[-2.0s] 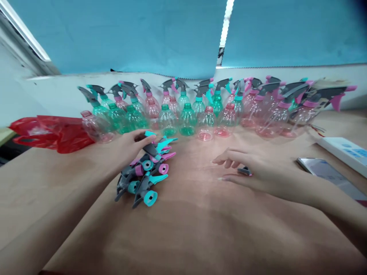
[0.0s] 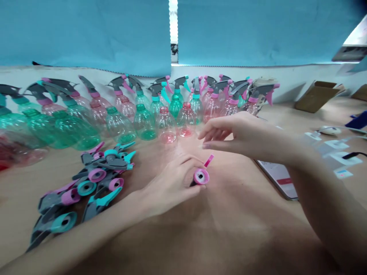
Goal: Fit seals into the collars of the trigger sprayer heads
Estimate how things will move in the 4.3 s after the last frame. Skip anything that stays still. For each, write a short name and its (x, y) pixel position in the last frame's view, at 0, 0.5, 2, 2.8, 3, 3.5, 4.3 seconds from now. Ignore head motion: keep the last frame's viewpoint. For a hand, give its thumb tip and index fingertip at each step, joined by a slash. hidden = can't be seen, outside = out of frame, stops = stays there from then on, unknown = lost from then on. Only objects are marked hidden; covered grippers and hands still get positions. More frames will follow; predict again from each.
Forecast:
grey and pink trigger sprayer head: (200, 175) (161, 200) (155, 189) (153, 187) (154, 186) (150, 184) (155, 187)
left hand: (203, 182)/(210, 176) (179, 211)/(177, 194) (168, 202)/(169, 211) (167, 198)/(166, 204) (167, 199)/(168, 200) (166, 198)/(173, 184) (171, 200)/(170, 186)
right hand: (207, 148)/(203, 146) (176, 192)/(174, 194) (177, 198)/(174, 205) (178, 195)/(174, 199) (170, 192)/(170, 194) (169, 197)/(161, 200) (169, 186)/(175, 181)

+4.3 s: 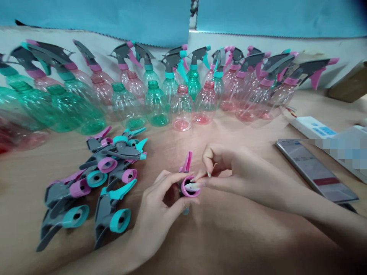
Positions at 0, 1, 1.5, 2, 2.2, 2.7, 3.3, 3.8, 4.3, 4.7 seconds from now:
grey and pink trigger sprayer head: (187, 185) (187, 185) (188, 187) (189, 186) (186, 184) (192, 198) (89, 165) (75, 160) (80, 161) (74, 162)
left hand: (196, 196)/(193, 179) (194, 197)/(195, 181) (196, 198)/(197, 181) (192, 197)/(199, 178) (189, 195)/(196, 177) (202, 210)/(201, 193) (97, 173)/(102, 150) (66, 180)/(74, 157) (64, 180)/(74, 164) (98, 148)/(109, 143)
right hand: (201, 183)/(210, 179) (203, 191)/(200, 202) (201, 193)/(200, 204) (201, 196)/(199, 201) (192, 196)/(192, 192) (206, 206)/(198, 208) (162, 223)/(164, 205) (99, 197)/(97, 147) (118, 182)/(120, 161) (93, 267)/(88, 192)

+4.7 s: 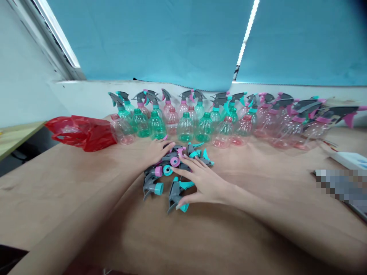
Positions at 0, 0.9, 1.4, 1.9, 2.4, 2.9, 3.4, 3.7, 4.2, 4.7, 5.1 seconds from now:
grey and pink trigger sprayer head: (161, 151) (152, 152) (157, 153) (230, 197) (239, 185) (250, 191) (244, 184) (242, 182) (237, 177) (238, 179) (236, 176)
left hand: (172, 146)/(175, 145) (160, 153)/(153, 149) (166, 162)/(163, 146) (230, 204)/(244, 189) (244, 192)/(252, 184) (254, 197)/(259, 191) (239, 187)/(243, 184) (246, 187)/(245, 183) (237, 183)/(240, 184) (240, 185)/(241, 182) (239, 181)/(241, 176)
right hand: (180, 209)/(173, 168) (185, 183)/(186, 155) (176, 215)/(172, 170) (243, 177)/(239, 176) (259, 189)/(260, 191) (261, 198)/(266, 201) (255, 188)/(265, 184) (253, 189)/(262, 182) (257, 186)/(258, 184) (253, 183)/(257, 184) (248, 180)/(248, 184)

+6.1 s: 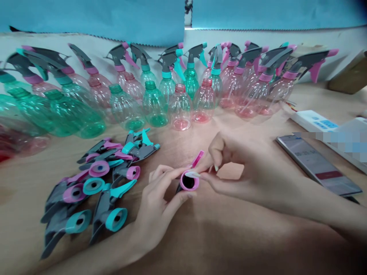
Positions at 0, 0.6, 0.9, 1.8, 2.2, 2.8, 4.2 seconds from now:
grey and pink trigger sprayer head: (188, 180) (192, 185) (192, 187) (193, 191) (190, 188) (192, 190) (186, 183)
left hand: (189, 189)/(191, 174) (196, 196)/(196, 180) (195, 196)/(197, 181) (196, 199)/(199, 193) (194, 194)/(197, 192) (197, 199)/(197, 189) (191, 190)/(192, 179)
right hand: (207, 182)/(220, 175) (206, 180)/(209, 182) (208, 187)/(205, 190) (209, 192)/(201, 191) (204, 194)/(198, 194) (202, 192)/(196, 189) (207, 196)/(202, 195)

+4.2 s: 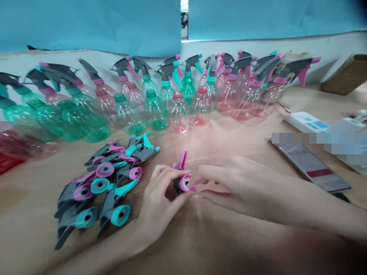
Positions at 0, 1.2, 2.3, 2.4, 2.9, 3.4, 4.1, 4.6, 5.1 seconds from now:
grey and pink trigger sprayer head: (182, 180) (240, 138) (243, 143) stops
grey and teal trigger sprayer head: (146, 151) (146, 151) (146, 151) (145, 153) (170, 174) (182, 178) (191, 191) (194, 192) (191, 186)
right hand: (200, 191)/(197, 191) (238, 137)/(247, 134) (187, 209)/(187, 208) (187, 206)/(185, 205) (189, 189)/(186, 173) (190, 195)/(189, 195) (204, 192)/(208, 197) (212, 187)/(205, 196) unknown

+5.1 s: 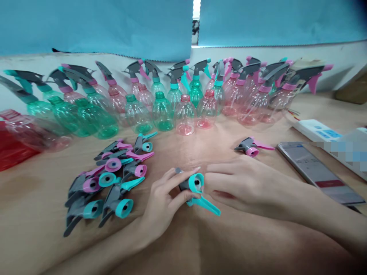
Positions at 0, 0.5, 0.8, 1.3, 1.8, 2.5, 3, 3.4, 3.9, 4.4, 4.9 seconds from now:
grey and teal trigger sprayer head: (194, 186) (193, 185) (191, 185) (189, 180) (192, 184) (193, 184) (192, 184) (192, 185) (193, 187) stops
left hand: (194, 188)/(198, 170) (195, 189)/(196, 174) (195, 187)/(196, 173) (190, 183)/(192, 170) (194, 188)/(195, 173) (195, 190)/(196, 172) (195, 191)/(197, 174) (194, 190)/(195, 173) (192, 190)/(197, 178) (194, 190)/(198, 174) (194, 191)/(198, 181)

